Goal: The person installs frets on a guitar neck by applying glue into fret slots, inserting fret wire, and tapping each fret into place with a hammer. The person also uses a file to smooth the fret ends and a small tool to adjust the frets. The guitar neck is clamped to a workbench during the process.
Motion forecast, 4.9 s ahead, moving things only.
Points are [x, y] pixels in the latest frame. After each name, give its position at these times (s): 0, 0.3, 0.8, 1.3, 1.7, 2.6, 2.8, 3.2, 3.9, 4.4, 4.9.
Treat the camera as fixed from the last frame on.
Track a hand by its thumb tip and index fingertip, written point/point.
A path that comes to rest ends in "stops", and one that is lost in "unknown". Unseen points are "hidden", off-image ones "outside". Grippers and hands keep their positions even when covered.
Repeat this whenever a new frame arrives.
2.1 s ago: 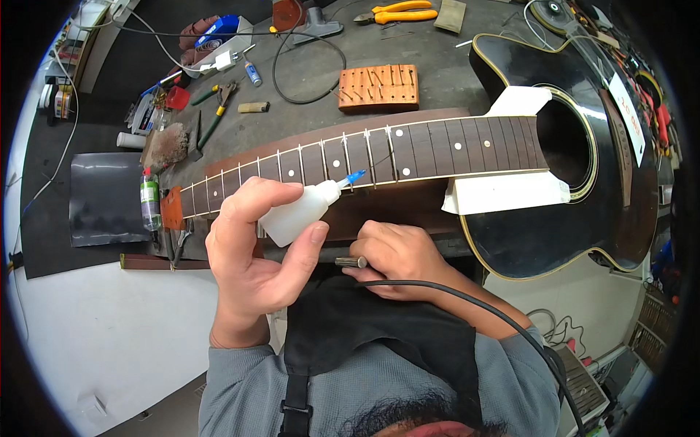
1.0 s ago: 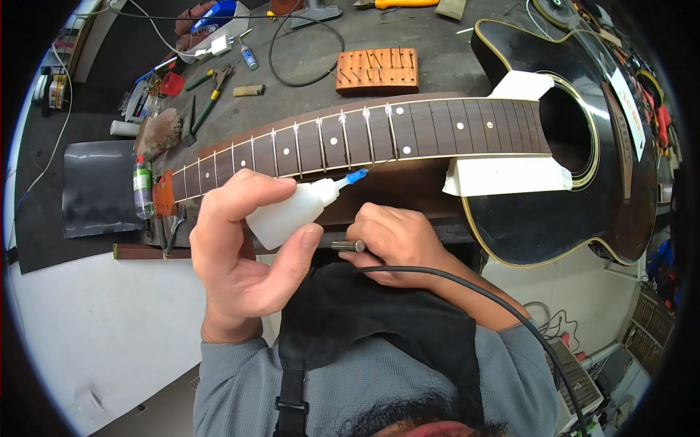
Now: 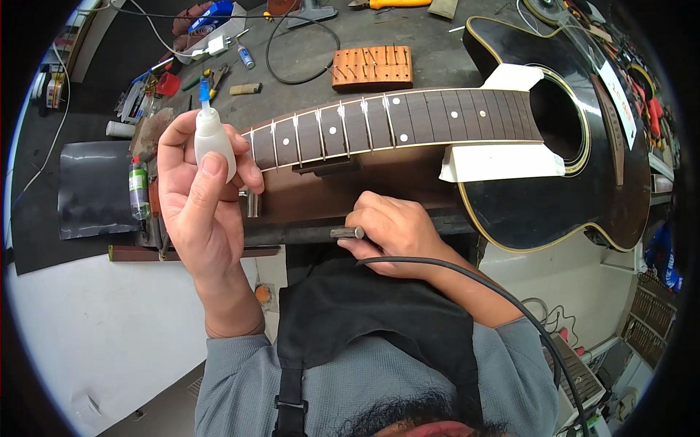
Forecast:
white glue bottle with blue tip: [213, 140] [195, 154] [155, 191] [116, 148] [239, 56] [246, 69] stops
small blue-handled hammer: [351, 233] [354, 229] [380, 202] [398, 159] [379, 182] stops
short piece of fret wire: hidden hidden hidden hidden hidden hidden hidden [316, 224] [320, 208] [322, 200] [318, 204]
left hand: [206, 155]/[202, 112] [188, 168]/[193, 116] [146, 197]/[153, 159] [118, 139]/[129, 115] [250, 57]/[254, 45] [193, 70]/[195, 45] [167, 128]/[162, 111] [306, 235]/[291, 227] [186, 219]/[182, 223] [168, 207]/[154, 207] [167, 209]/[156, 212]
right hand: [344, 244]/[353, 228] [344, 238]/[355, 222] [387, 213]/[383, 205] [409, 174]/[406, 142] [419, 148]/[411, 132] [381, 33]/[372, 31] [349, 56]/[347, 51] [339, 227]/[327, 220] [328, 211]/[315, 203] [327, 209]/[313, 197] [324, 211]/[308, 198]

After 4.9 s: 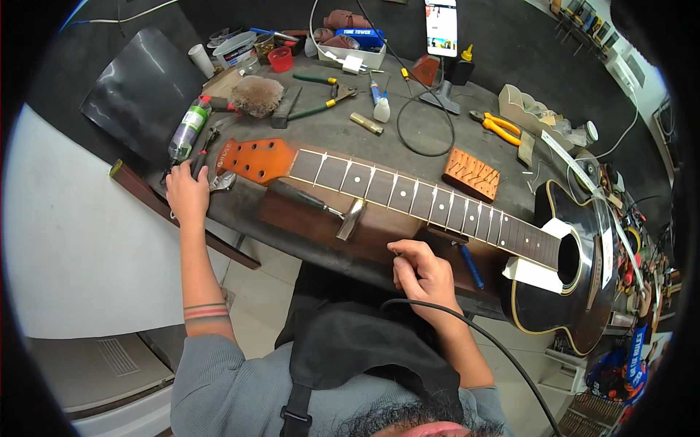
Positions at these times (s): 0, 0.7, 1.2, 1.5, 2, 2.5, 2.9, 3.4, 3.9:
short piece of fret wire: [396, 255] [400, 255] [394, 251] [394, 255] [404, 253] [415, 270] [423, 282] stops
adjustable wrench: [221, 182] [221, 182] [222, 185] [190, 170] [160, 198] [372, 270] [391, 278] [395, 283] [395, 284]
left hand: [204, 168]/[190, 162] [191, 173]/[185, 165] [218, 191]/[214, 178] [191, 177]/[192, 173] [140, 178]/[149, 160] [377, 283]/[375, 274] [396, 294]/[390, 287] [393, 289]/[401, 282] [393, 293]/[404, 281]
right hand: [396, 262]/[392, 246] [402, 263]/[397, 247] [397, 261]/[392, 244] [396, 263]/[393, 251] [406, 262]/[410, 255] [416, 275]/[422, 266] [420, 287]/[425, 277] stops

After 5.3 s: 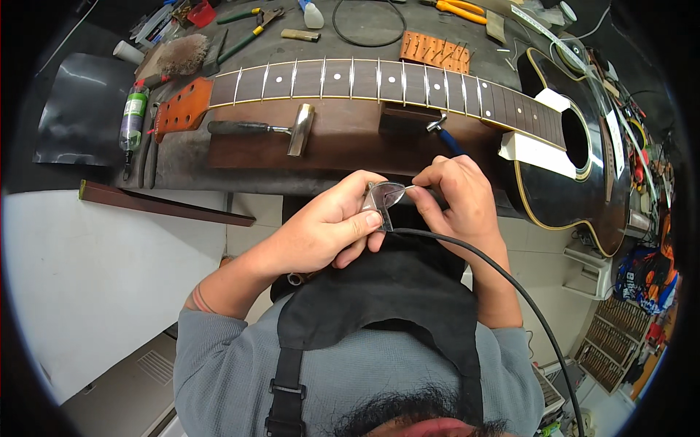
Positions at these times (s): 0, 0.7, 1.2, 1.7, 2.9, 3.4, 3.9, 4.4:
short piece of fret wire: [410, 187] [409, 185] [423, 181] [420, 184] stops
left hand: [382, 212]/[393, 194] [379, 211]/[391, 191] [376, 211]/[389, 189] [378, 214]/[390, 191] [383, 216]/[386, 202] [385, 217]/[383, 207] [387, 220]/[376, 212] [388, 222]/[374, 215]
right hand: [410, 192]/[424, 183] [409, 192]/[424, 176] [423, 189]/[435, 163] [420, 189]/[427, 177] [421, 189]/[427, 181] stops

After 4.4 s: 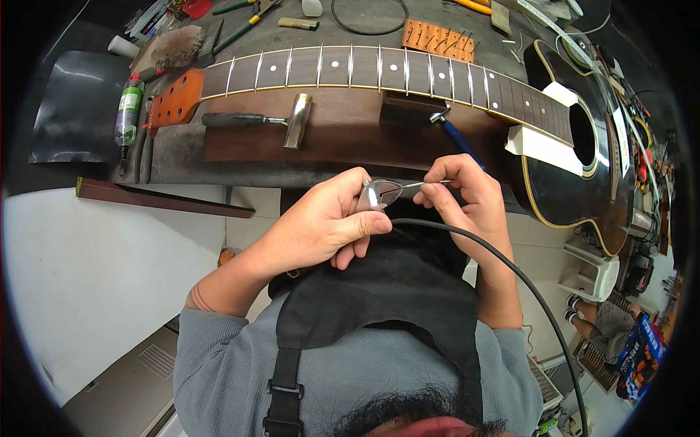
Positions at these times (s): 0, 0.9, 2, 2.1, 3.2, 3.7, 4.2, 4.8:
short piece of fret wire: [422, 182] [419, 181] [424, 180] [424, 180] [454, 164] [441, 166] [442, 167] [436, 174]
adjustable wrench: [376, 196] [378, 197] [377, 196] [377, 196] [393, 185] [394, 184] [396, 186] [395, 190]
left hand: [389, 218]/[374, 210] [379, 212]/[393, 183] [378, 210]/[391, 183] [377, 210]/[391, 183] [409, 206]/[397, 196] [403, 200]/[406, 189] [396, 201]/[412, 173] [392, 207]/[410, 176]
right hand: [424, 184]/[430, 179] [416, 187]/[432, 175] [420, 184]/[438, 174] [421, 184]/[439, 174] [466, 161]/[461, 159] [453, 162]/[451, 161] [453, 162]/[452, 161] [444, 176]/[456, 170]

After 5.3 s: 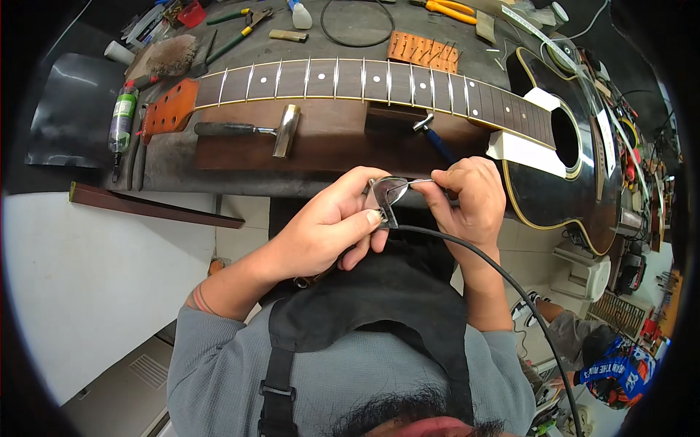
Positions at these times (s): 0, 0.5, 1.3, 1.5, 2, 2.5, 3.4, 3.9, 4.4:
short piece of fret wire: [421, 180] [418, 184] [416, 181] [421, 182] [419, 180] [422, 166] [411, 171] [405, 174] [410, 165]
adjustable wrench: [383, 197] [384, 198] [382, 198] [380, 199] [370, 206] [114, 128] [143, 156] stops
black and red end nippers: [136, 150] [136, 150] [136, 150] [136, 150] [136, 150] [136, 150] [136, 150] [148, 117] [85, 183]
left hand: [377, 214]/[396, 182] [378, 214]/[398, 187] [376, 213]/[394, 185] [375, 215]/[393, 186] [363, 221]/[381, 195] [126, 127]/[113, 109] [107, 142]/[105, 136] [151, 128]/[143, 129] [84, 173]/[81, 147]
right hand: [412, 186]/[439, 181] [416, 190]/[431, 177] [412, 184]/[430, 181] [417, 185]/[430, 173] [435, 182]/[436, 164] [442, 176]/[439, 164] [429, 184]/[432, 179] [407, 192]/[408, 178] [412, 175]/[413, 177]

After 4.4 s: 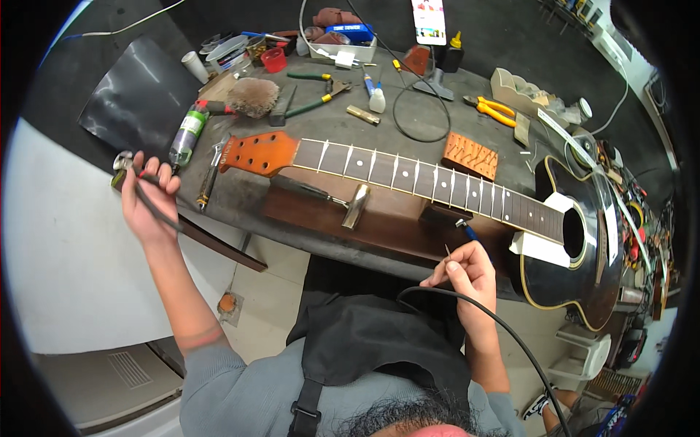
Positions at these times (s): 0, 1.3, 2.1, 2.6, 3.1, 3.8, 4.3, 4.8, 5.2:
short piece of fret wire: [447, 251] [450, 253] [454, 252] [447, 247] [461, 257] [460, 254] [458, 253] stops
black and red end nippers: [144, 186] [407, 260] [411, 261] [411, 262] [413, 267] [411, 264] [417, 262] stops
left hand: [144, 175]/[147, 148] [387, 299]/[424, 246] [425, 287]/[433, 249] [427, 292]/[431, 254] [428, 305]/[444, 262] [405, 312]/[440, 246] [402, 302]/[438, 236] [401, 298]/[435, 234] [406, 297]/[433, 234]
right hand: [448, 260]/[448, 261] [454, 267]/[449, 244] [452, 262]/[464, 263] [449, 258]/[467, 272] [441, 268]/[464, 252] [463, 266]/[467, 255] [458, 268]/[463, 249] stops

